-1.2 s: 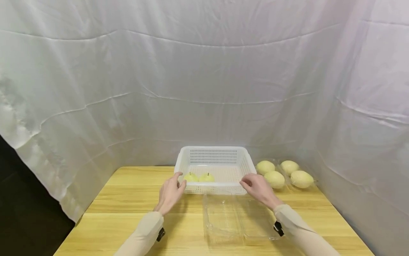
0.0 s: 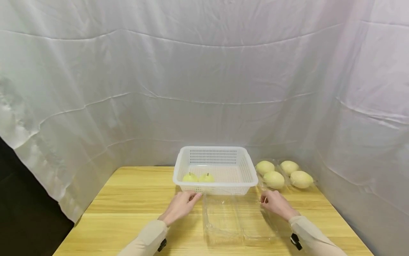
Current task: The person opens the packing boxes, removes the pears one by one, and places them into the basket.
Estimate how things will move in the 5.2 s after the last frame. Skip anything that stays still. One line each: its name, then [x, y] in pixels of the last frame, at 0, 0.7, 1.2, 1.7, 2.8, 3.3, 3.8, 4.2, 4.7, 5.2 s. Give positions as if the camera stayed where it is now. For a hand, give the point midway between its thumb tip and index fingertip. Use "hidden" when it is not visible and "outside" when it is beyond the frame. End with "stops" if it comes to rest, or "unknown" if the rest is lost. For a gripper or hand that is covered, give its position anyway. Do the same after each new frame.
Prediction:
clear plastic clamshell box: [238, 218] [237, 219] [226, 220] [206, 220] [145, 212] [142, 191] [145, 187] [146, 185] [145, 182] [144, 178]
left hand: [201, 200] [202, 209] [195, 205] [177, 202] [121, 196] [112, 185] [128, 179] [150, 190] [144, 194] [142, 188]
right hand: [263, 204] [258, 187] [252, 184] [249, 185] stops

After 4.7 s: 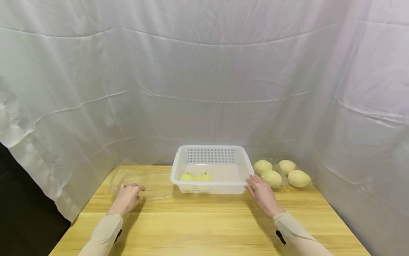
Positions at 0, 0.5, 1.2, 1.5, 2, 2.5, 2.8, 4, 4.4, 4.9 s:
clear plastic clamshell box: [268, 174] [268, 174] [268, 174] [268, 174] [268, 174] [268, 174] [268, 174] [267, 180] [267, 181] [269, 188]
yellow pear: [263, 167] [263, 167] [263, 167] [263, 167] [263, 167] [263, 167] [263, 168] [262, 174] [261, 174] [263, 181]
yellow pear: [272, 179] [272, 179] [272, 179] [272, 179] [272, 179] [272, 179] [271, 178] [269, 185] [269, 185] [272, 190]
left hand: [141, 193] [139, 186] [137, 181] [142, 181] [156, 177] [172, 173] [174, 173] stops
right hand: [246, 184] [247, 184] [247, 184] [250, 181] [264, 178] [265, 180] [264, 181] [267, 186] [265, 181] [268, 186]

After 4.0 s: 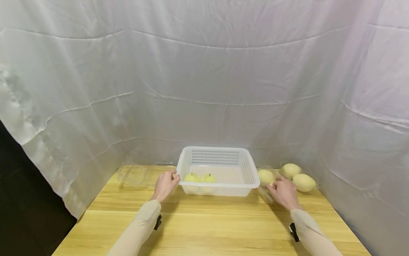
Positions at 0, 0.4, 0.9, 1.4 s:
clear plastic clamshell box: [272, 183] [271, 184] [273, 191] [275, 200]
yellow pear: [266, 177] [266, 177] [267, 184] [268, 193]
yellow pear: [273, 188] [273, 188] [277, 194] [282, 202]
right hand: [271, 189] [269, 184] [272, 189] [281, 199]

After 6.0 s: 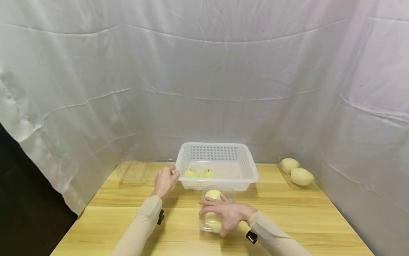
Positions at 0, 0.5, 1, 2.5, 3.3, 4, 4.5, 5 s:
left hand: [179, 169] [178, 169] [183, 180] [202, 224] [205, 226] [204, 208] [203, 194] [204, 191]
right hand: [213, 227] [213, 223] [210, 219] stops

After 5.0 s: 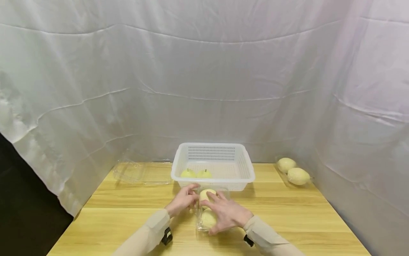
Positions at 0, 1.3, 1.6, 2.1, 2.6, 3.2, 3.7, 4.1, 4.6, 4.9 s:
clear plastic clamshell box: [212, 210] [210, 212] [210, 211] [213, 211] [215, 211] [219, 211] [224, 213] [229, 214] stops
right hand: [205, 218] [204, 219] [204, 217] [211, 212] [219, 201] [230, 194] [249, 202] [258, 207] [257, 202] [253, 194]

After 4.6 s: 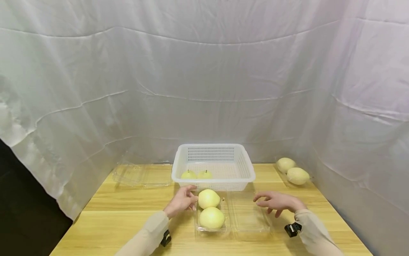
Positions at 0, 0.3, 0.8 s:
left hand: [198, 193] [201, 194] [220, 213]
right hand: [257, 202] [253, 194] [245, 177]

